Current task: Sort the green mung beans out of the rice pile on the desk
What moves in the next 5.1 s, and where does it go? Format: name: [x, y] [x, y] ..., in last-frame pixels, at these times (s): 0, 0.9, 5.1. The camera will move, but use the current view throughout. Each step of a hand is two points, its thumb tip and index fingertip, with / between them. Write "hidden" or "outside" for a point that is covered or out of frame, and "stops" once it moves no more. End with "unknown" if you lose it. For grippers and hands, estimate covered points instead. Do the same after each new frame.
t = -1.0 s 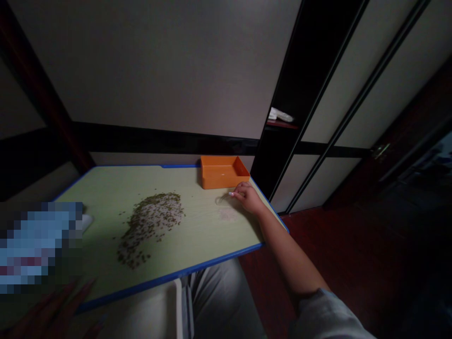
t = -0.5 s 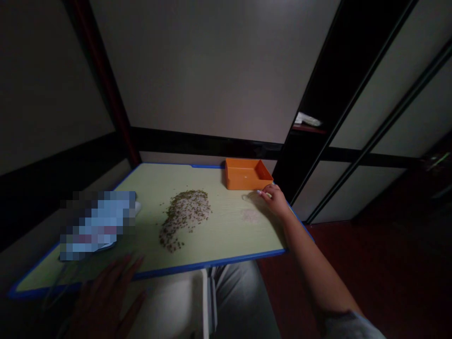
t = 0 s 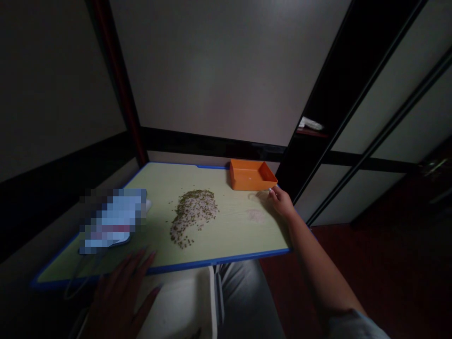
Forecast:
clear plastic protractor: [259, 196] [260, 195] [236, 207]
right hand: [268, 189]/[270, 197] [267, 188]/[269, 198] [240, 201]/[241, 205]

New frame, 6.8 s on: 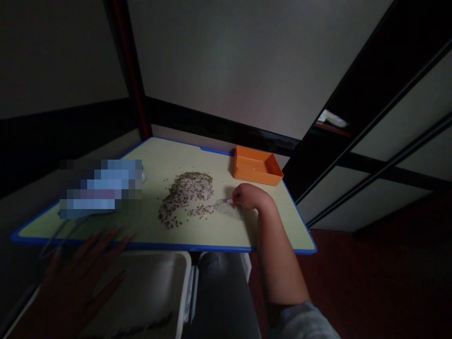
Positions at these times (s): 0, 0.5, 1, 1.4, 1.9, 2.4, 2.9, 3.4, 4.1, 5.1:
clear plastic protractor: [227, 209] [227, 210] [225, 211] [224, 213] [221, 214] [221, 213] [219, 212] [216, 213] [213, 214] [202, 215]
right hand: [232, 201]/[234, 207] [229, 203]/[232, 209] [227, 204]/[230, 210] [225, 206]/[229, 212] [222, 206]/[226, 213] [222, 206]/[226, 213] [221, 205]/[224, 213] [218, 205]/[221, 213] [216, 207]/[220, 215] [202, 207]/[209, 212]

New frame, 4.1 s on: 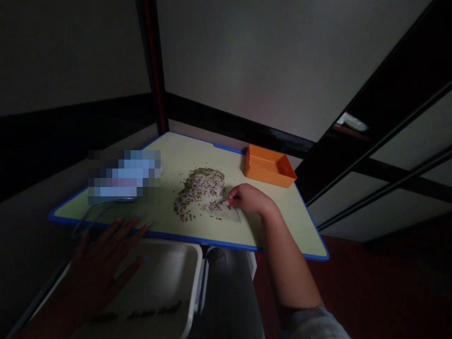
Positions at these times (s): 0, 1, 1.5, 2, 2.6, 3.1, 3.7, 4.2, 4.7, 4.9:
clear plastic protractor: [225, 210] [213, 210] [214, 211] [211, 210] [212, 212] [211, 211] [213, 213] [230, 210] [223, 216] [220, 219]
left hand: [146, 266]/[146, 228] [147, 266]/[149, 227] [147, 264]/[148, 227] [148, 264]/[148, 227] [148, 265]/[148, 227] [147, 267]/[147, 227] [147, 264]/[147, 227] [145, 255]/[149, 223] [145, 243]/[156, 216] [145, 243]/[155, 216]
right hand: [227, 203]/[231, 211] [214, 202]/[221, 208] [213, 204]/[220, 209] [212, 202]/[219, 208] [212, 203]/[219, 210] [210, 203]/[217, 209] [212, 204]/[219, 210] [232, 204]/[235, 211] [226, 210]/[232, 218] [222, 212]/[230, 219]

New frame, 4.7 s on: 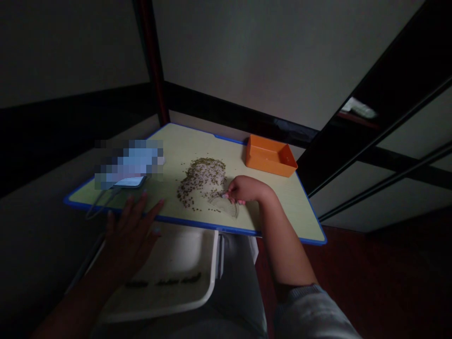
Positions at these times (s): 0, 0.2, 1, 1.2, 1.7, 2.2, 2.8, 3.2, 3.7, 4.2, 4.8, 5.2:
clear plastic protractor: [224, 203] [221, 206] [226, 213] [223, 214] [216, 216] [218, 206] [216, 202] [215, 205] [213, 205] [212, 205] [209, 210] [205, 214]
right hand: [227, 198]/[233, 205] [223, 200]/[230, 206] [228, 211]/[238, 214] [224, 212]/[236, 216] [218, 214]/[231, 218] [221, 205]/[232, 211] [216, 194]/[221, 199] [215, 197]/[220, 203] [214, 196]/[219, 202] [212, 197]/[218, 203] [209, 201]/[216, 207] [206, 204]/[214, 210]

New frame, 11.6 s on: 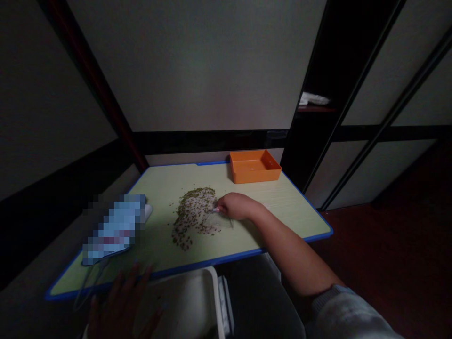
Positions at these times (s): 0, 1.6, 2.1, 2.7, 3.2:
clear plastic protractor: [218, 219] [214, 229] [216, 223] [217, 226] [216, 229]
right hand: [217, 211]/[220, 214] [212, 218]/[218, 223] [214, 215]/[221, 222] [213, 218]/[222, 224] [212, 221]/[220, 227]

